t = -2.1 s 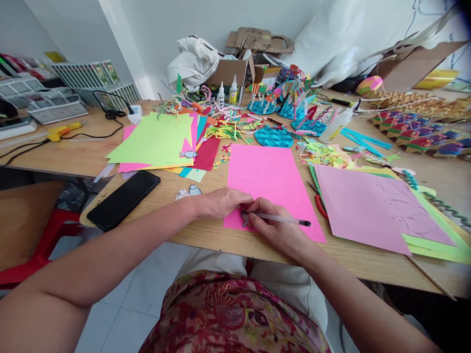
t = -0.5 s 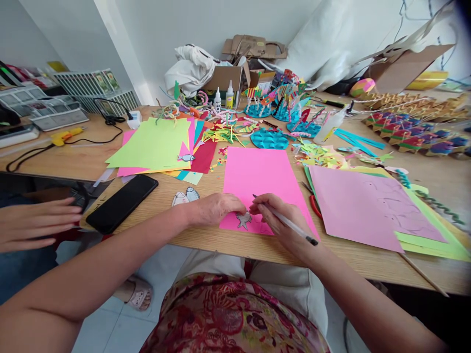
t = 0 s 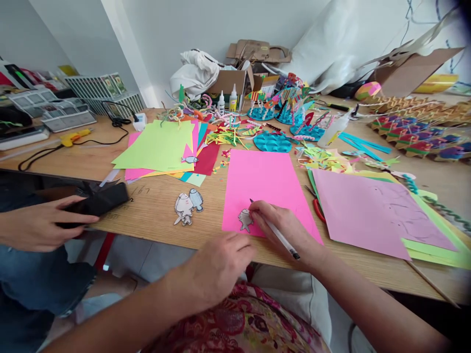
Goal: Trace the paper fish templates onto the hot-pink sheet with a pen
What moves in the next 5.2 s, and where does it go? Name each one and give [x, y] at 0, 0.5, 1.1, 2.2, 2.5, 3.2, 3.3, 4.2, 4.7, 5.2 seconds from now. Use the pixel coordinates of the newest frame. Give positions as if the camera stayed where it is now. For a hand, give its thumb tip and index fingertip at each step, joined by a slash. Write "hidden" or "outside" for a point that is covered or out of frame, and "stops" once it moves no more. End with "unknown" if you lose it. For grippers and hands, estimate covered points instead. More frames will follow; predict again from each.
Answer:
clear ballpoint pen with black end: [274, 229] [277, 227] [272, 204] [269, 207] [279, 199] [315, 259] [313, 262] stops
small grey paper fish template: [245, 219] [244, 216] [244, 216] [243, 218] [245, 216] [247, 222] [247, 221] [183, 187] [169, 198] [171, 197]
left hand: [241, 252]/[255, 254] [246, 236]/[253, 227] [245, 239]/[252, 229] [246, 240]/[252, 232] [244, 239]/[252, 227] [243, 226]/[252, 219] [243, 226]/[250, 216] [181, 193]/[191, 185] [165, 205]/[179, 198] [179, 208]/[194, 209]
right hand: [255, 213]/[249, 215] [255, 214]/[247, 214] [249, 212]/[248, 213] [247, 214]/[245, 216] [252, 205]/[250, 207] [286, 231]/[276, 228] [286, 234]/[276, 230] [284, 235]/[276, 232] stops

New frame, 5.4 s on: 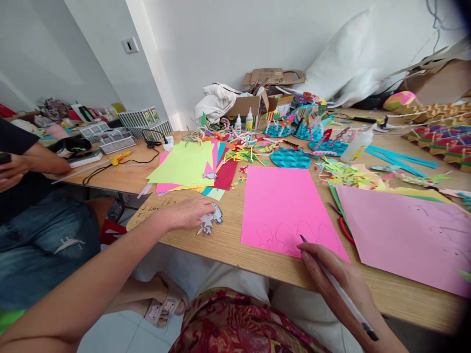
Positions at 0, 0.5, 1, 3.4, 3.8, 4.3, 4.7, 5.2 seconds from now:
clear ballpoint pen with black end: [337, 286] [337, 286] [334, 285] hidden [330, 258] [332, 267] [331, 263] [335, 273]
left hand: [202, 218]/[214, 220] [197, 212]/[209, 210] [202, 222]/[212, 218] [255, 167]/[259, 166] [240, 191]/[241, 186] [249, 207]/[252, 202] [214, 179]/[218, 176] [211, 176]/[215, 174]

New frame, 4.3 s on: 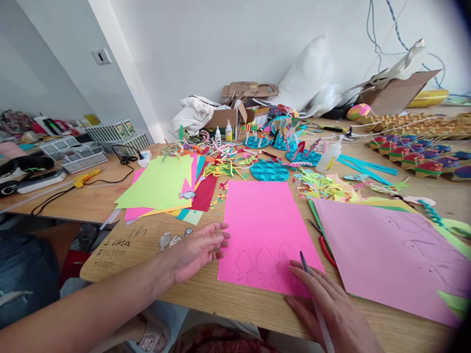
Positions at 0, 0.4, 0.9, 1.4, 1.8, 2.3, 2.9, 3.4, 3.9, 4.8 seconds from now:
clear ballpoint pen with black end: [316, 306] [315, 301] [320, 315] [322, 319] [297, 290] [262, 239] [240, 243] stops
light blue round paper fish template: [188, 195] [189, 195] [191, 193] [213, 227] [234, 242] [230, 256] [228, 261] stops
left hand: [224, 238]/[229, 228] [190, 200]/[195, 196] [188, 196]/[193, 193] [216, 224]/[218, 218] [232, 241]/[222, 238] [211, 253]/[212, 252] [211, 279]/[229, 278] [215, 283]/[230, 282] stops
right hand: [291, 295]/[287, 269] [294, 297]/[291, 270] [293, 292]/[289, 270] [295, 294]/[289, 272] [265, 267]/[261, 256] [238, 247]/[235, 240] [234, 246]/[224, 244] [232, 245]/[221, 241] stops

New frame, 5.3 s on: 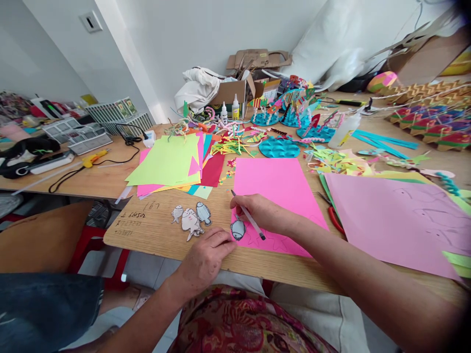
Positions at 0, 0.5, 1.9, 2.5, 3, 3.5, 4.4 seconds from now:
clear ballpoint pen with black end: [248, 215] [249, 214] [285, 228] [263, 217] [255, 216] [253, 215] [251, 216]
light blue round paper fish template: [238, 228] [238, 229] [238, 212] [240, 224] stops
left hand: [231, 249]/[240, 247] [229, 249]/[241, 245] [236, 207]/[234, 209] [240, 216]/[246, 213] [237, 220]/[240, 217] [232, 222]/[234, 226] [236, 253]/[242, 242]
right hand: [241, 213]/[230, 210] [241, 214]/[232, 211] [257, 218]/[255, 208] [249, 218]/[247, 209] [245, 216]/[241, 211] [243, 217]/[240, 212] [244, 214]/[237, 211]

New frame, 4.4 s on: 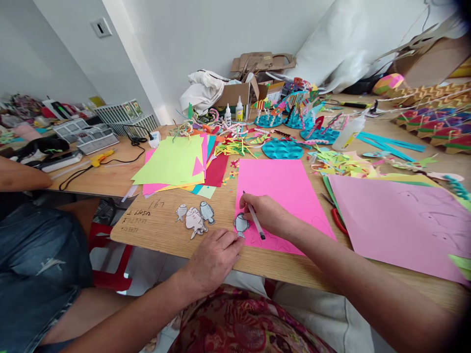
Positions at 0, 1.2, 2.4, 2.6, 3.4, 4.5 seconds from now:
clear ballpoint pen with black end: [254, 216] [250, 216] [267, 224] [271, 223] [271, 235] [313, 199]
left hand: [239, 251]/[245, 241] [240, 250]/[247, 243] [236, 249]/[246, 242] [237, 250]/[247, 241] [239, 248]/[247, 237] [239, 240]/[247, 236]
right hand: [247, 214]/[240, 210] [248, 212]/[239, 209] [257, 216]/[251, 218] [262, 215]/[254, 216] [265, 224]/[252, 223] [286, 186]/[284, 187]

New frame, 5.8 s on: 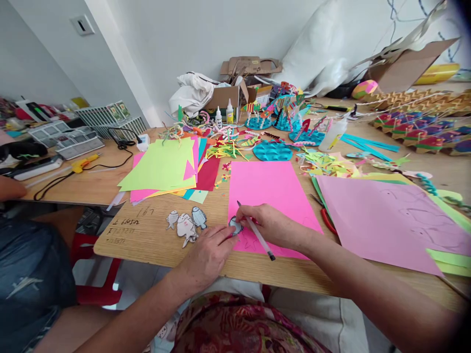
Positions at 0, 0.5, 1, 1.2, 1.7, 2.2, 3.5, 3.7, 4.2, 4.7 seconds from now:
clear ballpoint pen with black end: [255, 230] [254, 234] [255, 231] [255, 230] [273, 221] [291, 231] [291, 242] [291, 242] [284, 227] [261, 224]
left hand: [230, 248]/[241, 239] [210, 233]/[224, 231] [229, 226]/[240, 234] [231, 228]/[239, 234] [232, 227]/[240, 233] [236, 224]/[239, 231] [235, 222]/[237, 230] [235, 223]/[237, 230] [236, 222]/[238, 226] [234, 222]/[233, 228]
right hand: [244, 221]/[237, 224] [246, 223]/[236, 225] [246, 222]/[239, 227] [247, 222]/[240, 227] [249, 213]/[249, 216] [260, 222]/[251, 221] [262, 225]/[257, 224] [261, 225]/[257, 224] [255, 227]/[254, 228] [241, 232]/[238, 234]

